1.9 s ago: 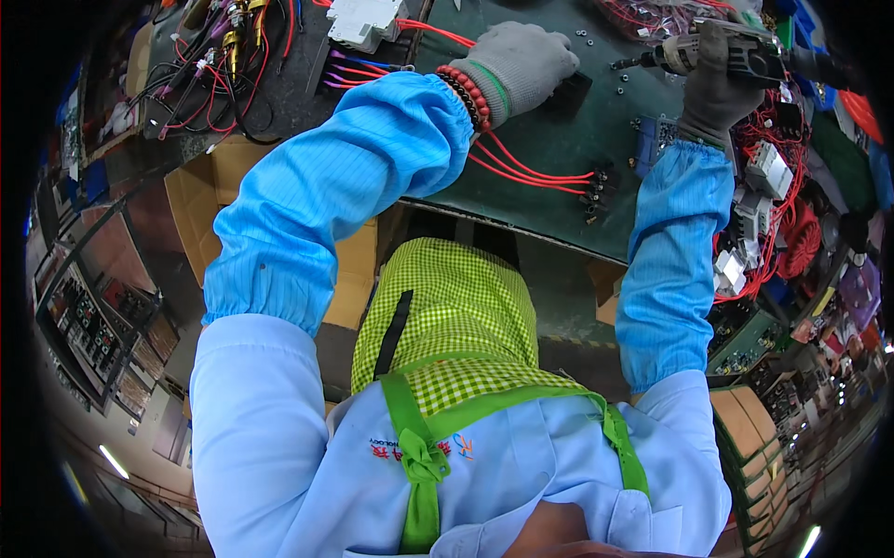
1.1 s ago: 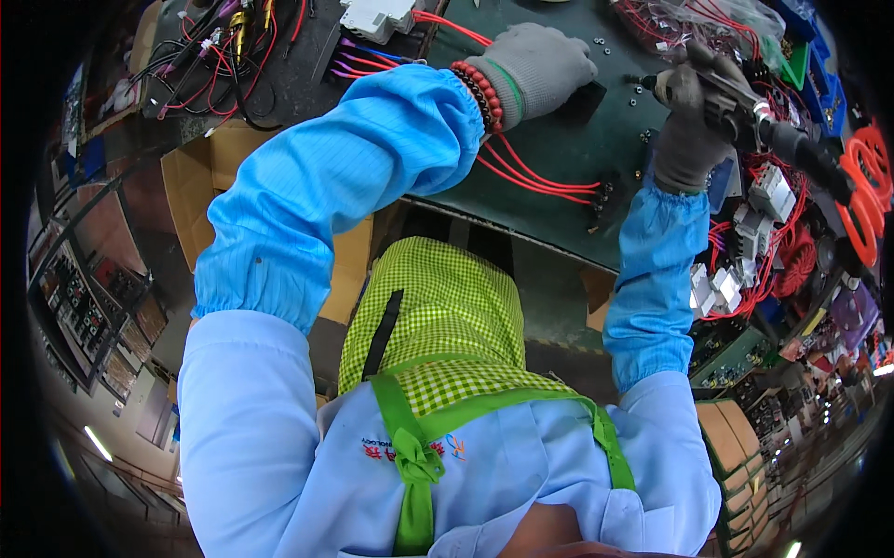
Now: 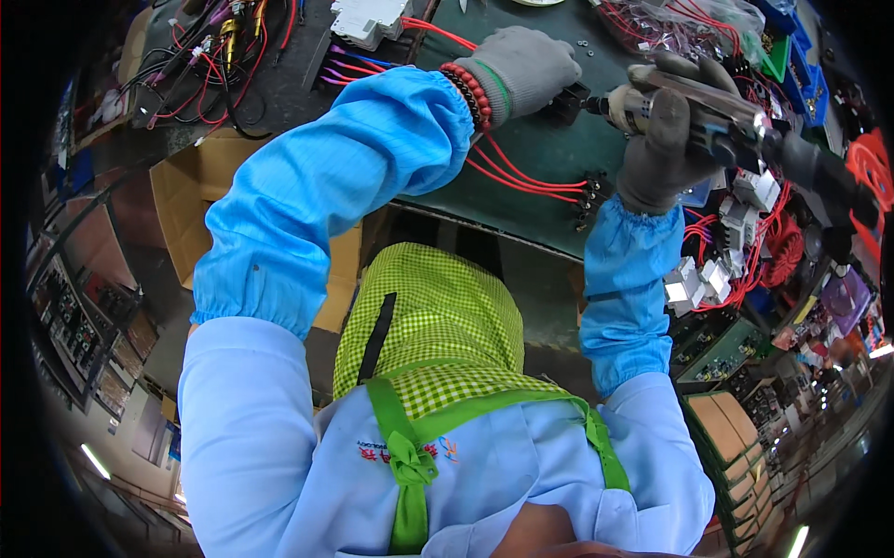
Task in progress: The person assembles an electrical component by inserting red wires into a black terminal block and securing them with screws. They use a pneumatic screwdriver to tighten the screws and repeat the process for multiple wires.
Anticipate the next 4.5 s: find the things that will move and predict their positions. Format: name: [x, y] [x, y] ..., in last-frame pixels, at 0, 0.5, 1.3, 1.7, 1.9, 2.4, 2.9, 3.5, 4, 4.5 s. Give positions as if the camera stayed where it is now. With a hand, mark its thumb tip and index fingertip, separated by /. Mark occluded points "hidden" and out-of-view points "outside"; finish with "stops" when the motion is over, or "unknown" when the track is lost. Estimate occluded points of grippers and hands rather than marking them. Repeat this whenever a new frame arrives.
pneumatic screwdriver with orange coiled hose: [696, 126] [681, 113] [673, 113] [655, 132] [652, 132] [653, 128] [757, 97] [739, 96] [686, 126] [707, 107]
right hand: [675, 90]/[709, 61] [656, 83]/[686, 55] [642, 81]/[684, 59] [583, 95]/[634, 64] [580, 96]/[632, 66] [592, 92]/[644, 60] [752, 72]/[774, 69] [745, 71]/[746, 64] [664, 89]/[714, 89] [706, 78]/[739, 76]

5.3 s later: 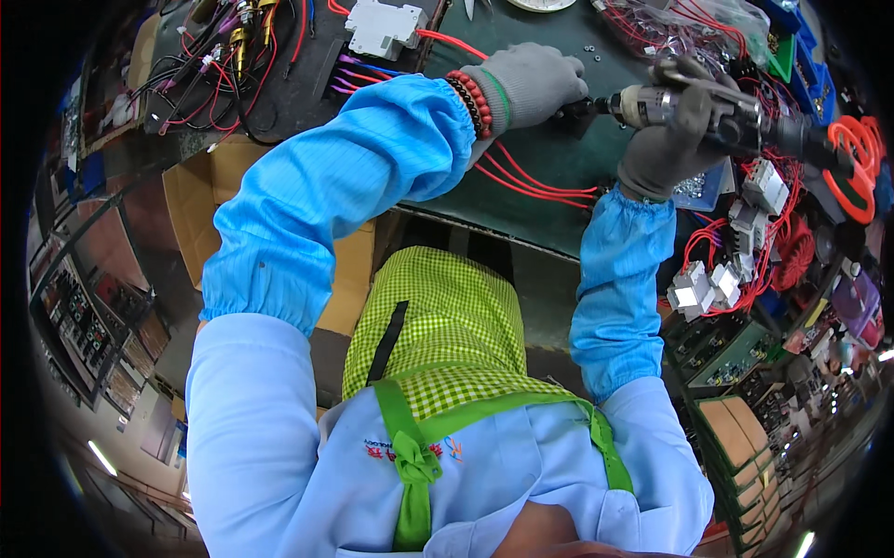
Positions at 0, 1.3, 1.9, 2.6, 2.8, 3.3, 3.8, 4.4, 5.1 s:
pneumatic screwdriver with orange coiled hose: [698, 116] [666, 138] [742, 127] [720, 129] [731, 133] [724, 130] [726, 146] [787, 153] [790, 155]
left hand: [550, 93]/[570, 92] [567, 100]/[581, 92] [549, 90]/[573, 89] [547, 92]/[574, 89] [545, 91]/[574, 89] [551, 92]/[576, 89] [550, 90]/[572, 90] [582, 101]/[597, 85] [638, 117]/[640, 132]
right hand: [696, 86]/[722, 74] [627, 98]/[678, 80] [755, 101]/[756, 83] [728, 109]/[736, 97] [736, 109]/[758, 102] [737, 113]/[744, 102] [756, 139]/[751, 118] [839, 171]/[818, 129] [852, 176]/[823, 124]

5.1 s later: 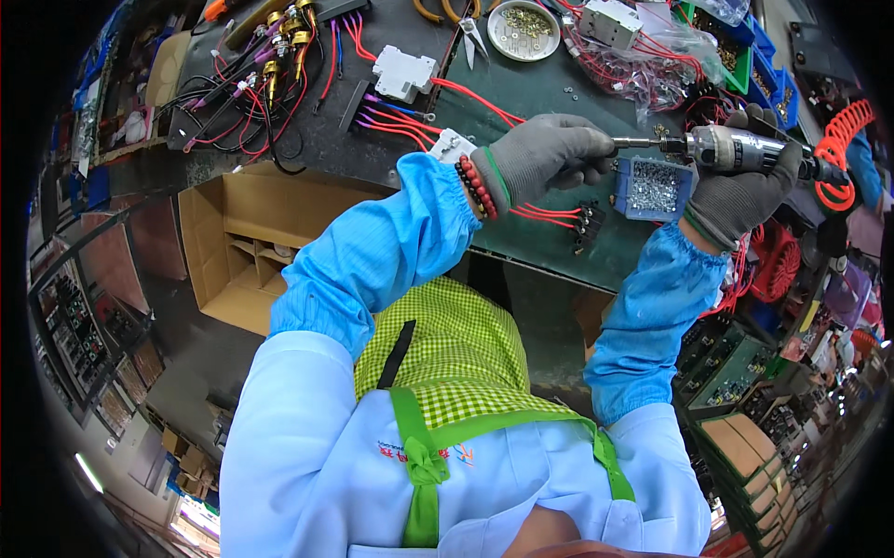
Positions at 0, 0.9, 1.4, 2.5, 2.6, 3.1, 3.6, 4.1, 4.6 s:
pneumatic screwdriver with orange coiled hose: [740, 151] [741, 165] [752, 167] [695, 114] [694, 111] [685, 121] [669, 132] [675, 129] [657, 115]
black finned terminal block: hidden [556, 129] hidden [546, 150] [546, 152] [546, 154] [555, 147] stops
left hand: [606, 140]/[610, 153] [605, 160]/[605, 159] [609, 133]/[617, 128] [583, 128]/[605, 116] [581, 127]/[603, 115] [580, 127]/[603, 118] [536, 144]/[553, 118] [542, 147]/[558, 123] [550, 144]/[558, 122]
right hand: [797, 152]/[766, 117] [799, 170]/[771, 132] [797, 161]/[778, 134] [685, 93]/[716, 91] [683, 92]/[714, 90] [665, 100]/[699, 94] [634, 105]/[676, 90] [660, 99]/[692, 99] [640, 86]/[677, 83]

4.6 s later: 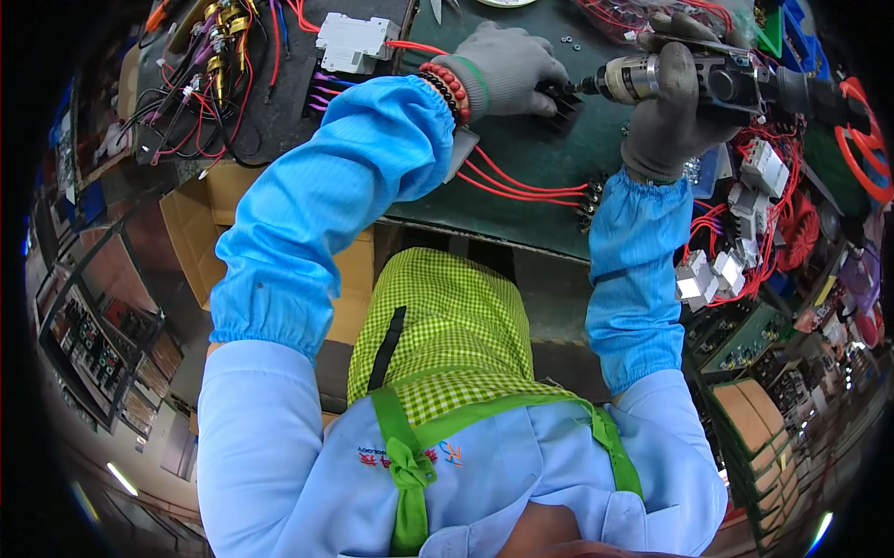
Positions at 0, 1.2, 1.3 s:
pneumatic screwdriver with orange coiled hose: [687, 81] [709, 90] [741, 94]
right hand: [665, 40]/[713, 41] [673, 44]/[729, 27] [729, 46]/[760, 32]

